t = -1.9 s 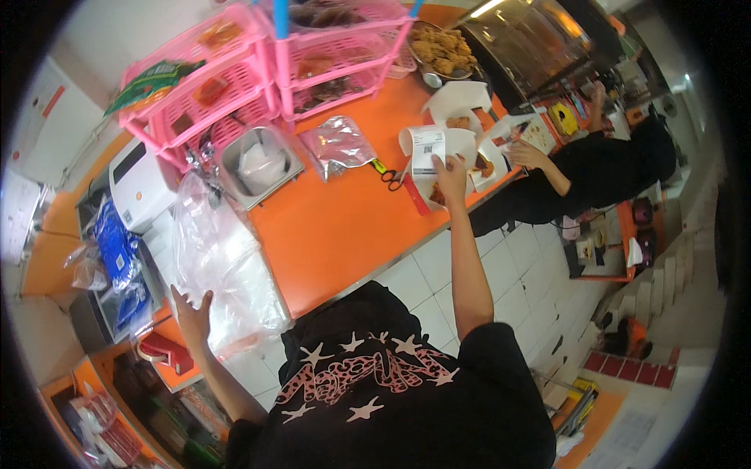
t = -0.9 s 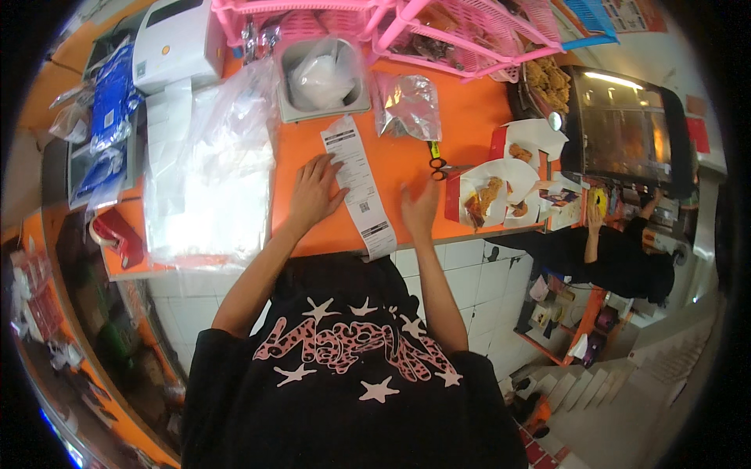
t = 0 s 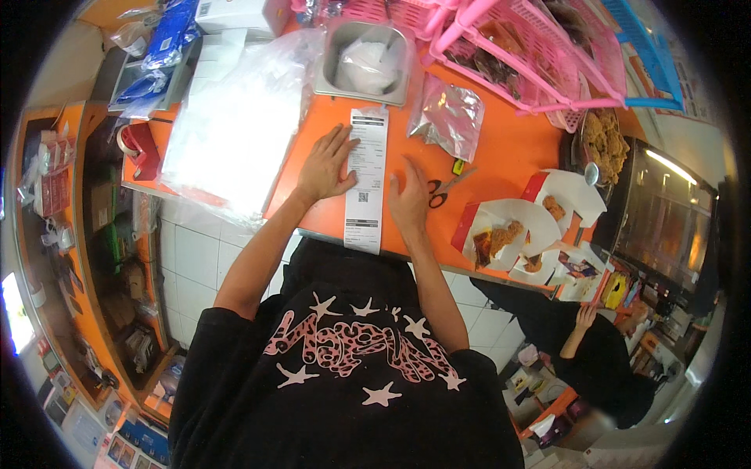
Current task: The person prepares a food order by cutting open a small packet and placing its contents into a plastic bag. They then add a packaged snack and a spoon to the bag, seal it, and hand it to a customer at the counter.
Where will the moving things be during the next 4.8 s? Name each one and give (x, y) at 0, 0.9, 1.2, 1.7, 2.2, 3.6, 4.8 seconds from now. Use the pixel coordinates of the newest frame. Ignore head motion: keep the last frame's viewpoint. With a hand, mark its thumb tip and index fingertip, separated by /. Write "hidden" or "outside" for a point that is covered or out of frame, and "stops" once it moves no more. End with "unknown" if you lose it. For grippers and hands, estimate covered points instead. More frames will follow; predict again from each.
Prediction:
yellow and black highlighter: (458, 166) hidden hidden (462, 168) (447, 176) (388, 181) (449, 184)
yellow highlighter cap: hidden hidden hidden hidden (442, 162) (365, 186) (362, 187)
translucent bag with white contents: (367, 64) (371, 49) (367, 46) (366, 64) stops
left hand: (353, 173)/(356, 141) (357, 174)/(358, 143) (359, 174)/(360, 145) (358, 172)/(357, 140) (363, 172)/(354, 132) (365, 196)/(364, 185) (367, 196)/(365, 186)
right hand: (393, 174)/(404, 155) (382, 38)/(397, 33) (368, 48)/(375, 39) (455, 158)/(475, 152) (441, 183)/(453, 181) (397, 181)/(390, 177) (431, 177)/(430, 173)

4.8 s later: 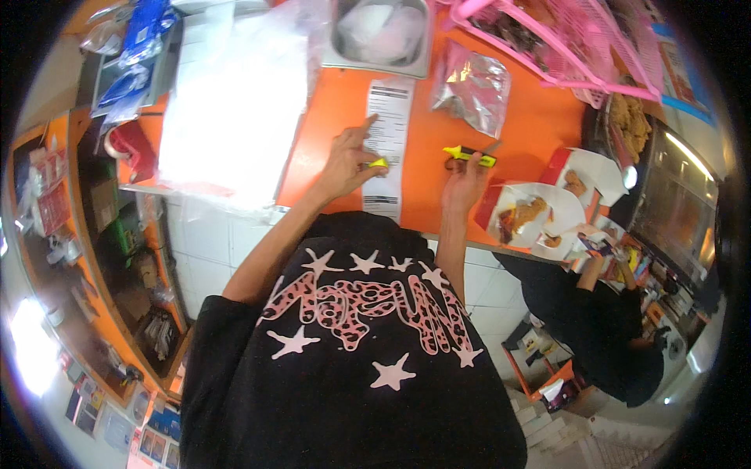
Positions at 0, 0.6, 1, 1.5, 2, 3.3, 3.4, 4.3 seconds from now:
yellow and black highlighter: (472, 156) (433, 152) (403, 147) (392, 147) (392, 148) (393, 152) (393, 152) (399, 154)
yellow highlighter cap: (378, 163) (363, 137) (367, 120) stops
left hand: (384, 173)/(382, 161) (372, 146)/(368, 139) (376, 112)/(366, 125) stops
right hand: (453, 149)/(451, 145) (426, 152)/(427, 147) (392, 151)/(399, 141) (382, 151)/(388, 139) (382, 153)/(389, 141) (383, 157)/(389, 146) (383, 157)/(389, 146) (389, 159)/(395, 148)

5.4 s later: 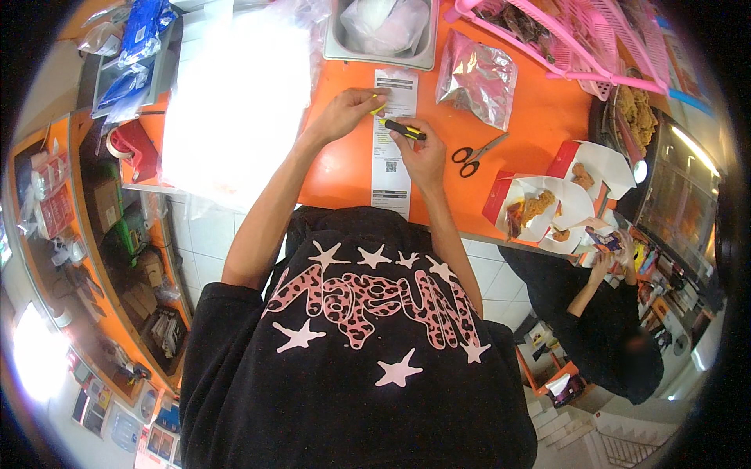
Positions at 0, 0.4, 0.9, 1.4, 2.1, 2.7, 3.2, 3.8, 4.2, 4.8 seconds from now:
yellow and black highlighter: (404, 129) (415, 132) (414, 132) (417, 135) (412, 136) (412, 138) (426, 138) (438, 168) (432, 172) (424, 149)
yellow highlighter cap: (377, 109) (377, 109) (377, 110) (377, 110) (376, 110) (377, 110) (379, 110) (395, 167) (407, 176) (403, 158)
left hand: (383, 98)/(382, 110) (382, 99)/(377, 114) (384, 99)/(385, 102) (383, 100)/(377, 115) (384, 100)/(381, 109) (384, 99)/(376, 115) (385, 102)/(376, 117) (393, 175)/(386, 168) (395, 179)/(388, 177) (391, 158)/(380, 162)
right hand: (394, 134)/(400, 123) (403, 134)/(410, 124) (401, 135)/(409, 125) (404, 137)/(412, 127) (400, 139)/(406, 130) (400, 141)/(407, 130) (414, 139)/(422, 130) (429, 168)/(432, 158) (415, 172)/(414, 163) (430, 171)/(423, 162)

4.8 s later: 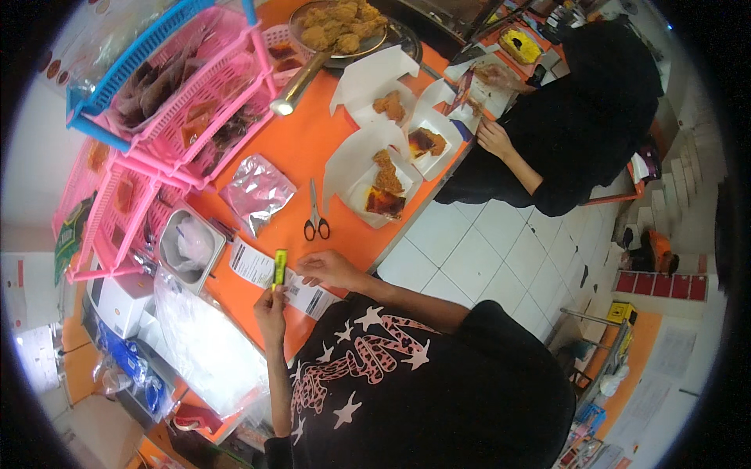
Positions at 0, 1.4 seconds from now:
yellow and black highlighter: (279, 267) (285, 240)
yellow highlighter cap: (277, 286) (276, 253)
left hand: (283, 289)/(287, 295) (341, 196)/(312, 183)
right hand: (302, 268)/(298, 267) (395, 199)/(404, 173)

